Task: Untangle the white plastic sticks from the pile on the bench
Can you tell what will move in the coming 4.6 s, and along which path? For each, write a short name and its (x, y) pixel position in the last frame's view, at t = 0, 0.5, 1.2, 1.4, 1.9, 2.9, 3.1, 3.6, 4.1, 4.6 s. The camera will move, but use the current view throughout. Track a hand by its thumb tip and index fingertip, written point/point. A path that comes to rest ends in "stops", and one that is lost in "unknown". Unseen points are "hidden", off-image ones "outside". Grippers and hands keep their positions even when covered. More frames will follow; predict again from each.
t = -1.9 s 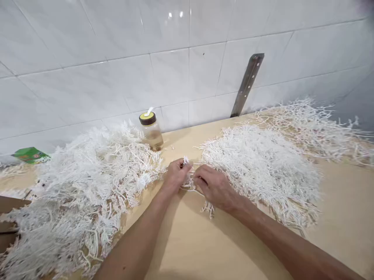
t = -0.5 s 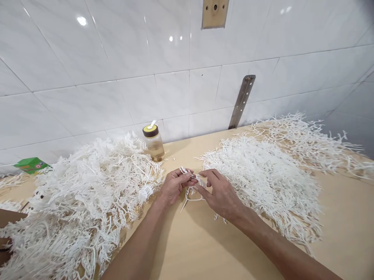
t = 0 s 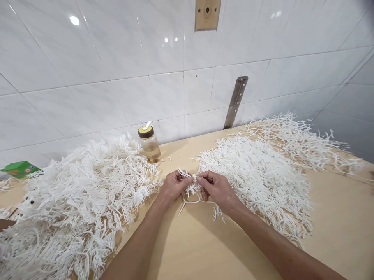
white branched plastic stem: (191, 192) (189, 191) (191, 192) (191, 192) (192, 194) (192, 201) (192, 202) (195, 197) (197, 195) (199, 196)
small bunch of white plastic sticks: (182, 173) (181, 170) (183, 172) (184, 172) (180, 174) (185, 177) (188, 181) (182, 179) (182, 176) (186, 179)
left hand: (194, 177)/(191, 177) (192, 176)/(190, 182) (195, 177)/(192, 181) (196, 178)/(193, 183) (194, 180)/(191, 186) (199, 189)/(195, 194) (201, 190)/(195, 194) (198, 185)/(193, 190) (197, 179)/(194, 186) (200, 180)/(195, 187)
right hand: (197, 177)/(197, 181) (196, 179)/(194, 182) (196, 181)/(196, 184) (197, 180)/(199, 187) (197, 179)/(200, 184) (196, 187)/(200, 190) (197, 189)/(202, 191) (213, 167)/(216, 172) (199, 182)/(197, 185) (200, 182)/(201, 188)

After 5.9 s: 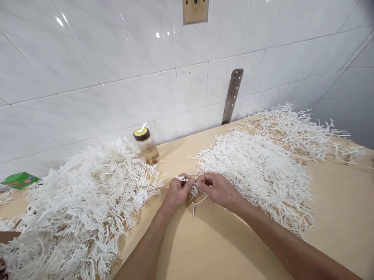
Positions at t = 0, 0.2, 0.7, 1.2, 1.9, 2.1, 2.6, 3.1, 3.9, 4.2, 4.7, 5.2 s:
left hand: (197, 179)/(193, 185) (197, 179)/(193, 185) (191, 175)/(189, 181) (192, 177)/(189, 183) (192, 175)/(189, 181) (193, 177)/(191, 182) (192, 175)/(191, 183) (190, 175)/(189, 181) (189, 173)/(186, 184) (192, 175)/(184, 190) (192, 175)/(184, 188) (193, 176)/(190, 185)
right hand: (197, 183)/(199, 189) (197, 184)/(199, 189) (197, 183)/(197, 187) (211, 170)/(207, 168) (195, 181)/(194, 188) (195, 183)/(196, 189) (197, 181)/(195, 184) (194, 190)/(193, 196) (197, 181)/(193, 181) (199, 181)/(196, 183) (198, 183)/(195, 186) (200, 180)/(198, 183)

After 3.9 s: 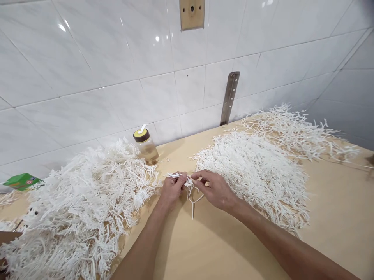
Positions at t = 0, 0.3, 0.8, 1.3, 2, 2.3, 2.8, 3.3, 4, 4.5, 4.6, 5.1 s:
small bunch of white plastic sticks: (175, 176) (178, 176) (178, 176) (178, 179) (177, 181) (175, 180) (177, 181) (181, 186) (175, 180) stops
left hand: (188, 173)/(184, 184) (190, 174)/(183, 189) (190, 174)/(183, 187) (192, 176)/(189, 184) (192, 176)/(190, 184) (191, 176)/(186, 185) (192, 178)/(187, 187) (193, 177)/(189, 185) (189, 173)/(188, 185) (193, 176)/(192, 186) (192, 177)/(192, 186) (188, 172)/(189, 184)
right hand: (195, 180)/(192, 181) (198, 180)/(194, 183) (197, 183)/(194, 185) (198, 179)/(197, 183) (199, 180)/(197, 182) (198, 179)/(196, 182) (198, 179)/(195, 183) (205, 176)/(205, 179) (200, 179)/(195, 177) (201, 177)/(200, 181) (208, 172)/(208, 176) (201, 178)/(198, 172)

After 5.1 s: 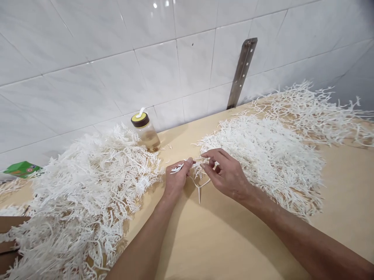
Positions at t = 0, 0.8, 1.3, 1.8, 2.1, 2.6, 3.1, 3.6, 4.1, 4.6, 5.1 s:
white branched plastic stem: (199, 175) (200, 178) (200, 178) (201, 177) (201, 178) (201, 180) stops
small bunch of white plastic sticks: (178, 167) (181, 165) (179, 165) (178, 164) (177, 164) (180, 165) (184, 167) (183, 167) (182, 166) (185, 167) (185, 167)
left hand: (191, 159)/(192, 171) (196, 162)/(190, 175) (197, 164)/(189, 174) (196, 162)/(188, 172) (195, 160)/(187, 171) (198, 162)/(191, 171) (201, 165)/(191, 177) (199, 165)/(191, 176) (198, 162)/(190, 174) (201, 165)/(195, 173) (201, 165)/(197, 172)
right hand: (205, 164)/(202, 158) (204, 163)/(204, 165) (206, 164)/(203, 167) (215, 155)/(212, 154) (204, 163)/(201, 163) (203, 164)/(201, 166) (207, 161)/(205, 166) (222, 151)/(220, 156) (202, 165)/(201, 167) (206, 164)/(204, 166) (207, 166)/(205, 168)

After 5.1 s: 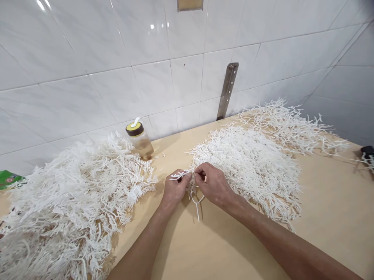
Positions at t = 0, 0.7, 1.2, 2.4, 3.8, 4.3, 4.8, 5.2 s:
white branched plastic stem: (195, 191) (194, 186) (193, 189) (191, 184) (193, 192) stops
small bunch of white plastic sticks: (178, 176) (174, 174) (174, 174) (173, 175) (176, 176) (175, 177) (184, 184) (180, 180)
left hand: (193, 173)/(189, 181) (188, 170)/(181, 181) (192, 171)/(181, 182) (188, 170)/(183, 179) (191, 173)/(189, 179) (193, 174)/(188, 182) stops
right hand: (199, 175)/(197, 177) (214, 158)/(216, 160) (195, 174)/(192, 177) (197, 172)/(194, 171) (192, 181)/(192, 182) (193, 184)/(194, 184) (196, 184)/(197, 184) (193, 182)/(195, 183)

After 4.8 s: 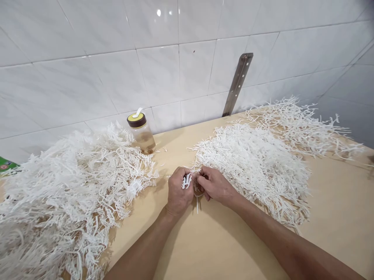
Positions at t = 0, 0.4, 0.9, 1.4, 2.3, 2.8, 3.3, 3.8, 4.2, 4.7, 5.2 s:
white branched plastic stem: (197, 191) (197, 190) (196, 186) (197, 188) (195, 190) (193, 188) (194, 182) (193, 187) (192, 188) (193, 180) (193, 181)
small bunch of white plastic sticks: (187, 180) (182, 176) (177, 174) (179, 175) (182, 176) (180, 177) (175, 174) (175, 174) (174, 173) (165, 171) (166, 175)
left hand: (197, 175)/(194, 179) (197, 172)/(192, 179) (194, 168)/(191, 175) (195, 169)/(190, 177) (193, 171)/(190, 177) (188, 169)/(185, 177) (186, 165)/(184, 174) (187, 167)/(184, 176) (183, 165)/(181, 173) (179, 160)/(181, 172) (174, 159)/(173, 183)
right hand: (199, 181)/(200, 182) (196, 179)/(198, 180) (194, 172)/(198, 181) (193, 175)/(197, 181) (195, 178)/(198, 184) (197, 178)/(199, 182) (213, 160)/(213, 162) (193, 176)/(192, 180) (189, 181)/(191, 188) (204, 161)/(205, 166) (203, 173)/(205, 178)

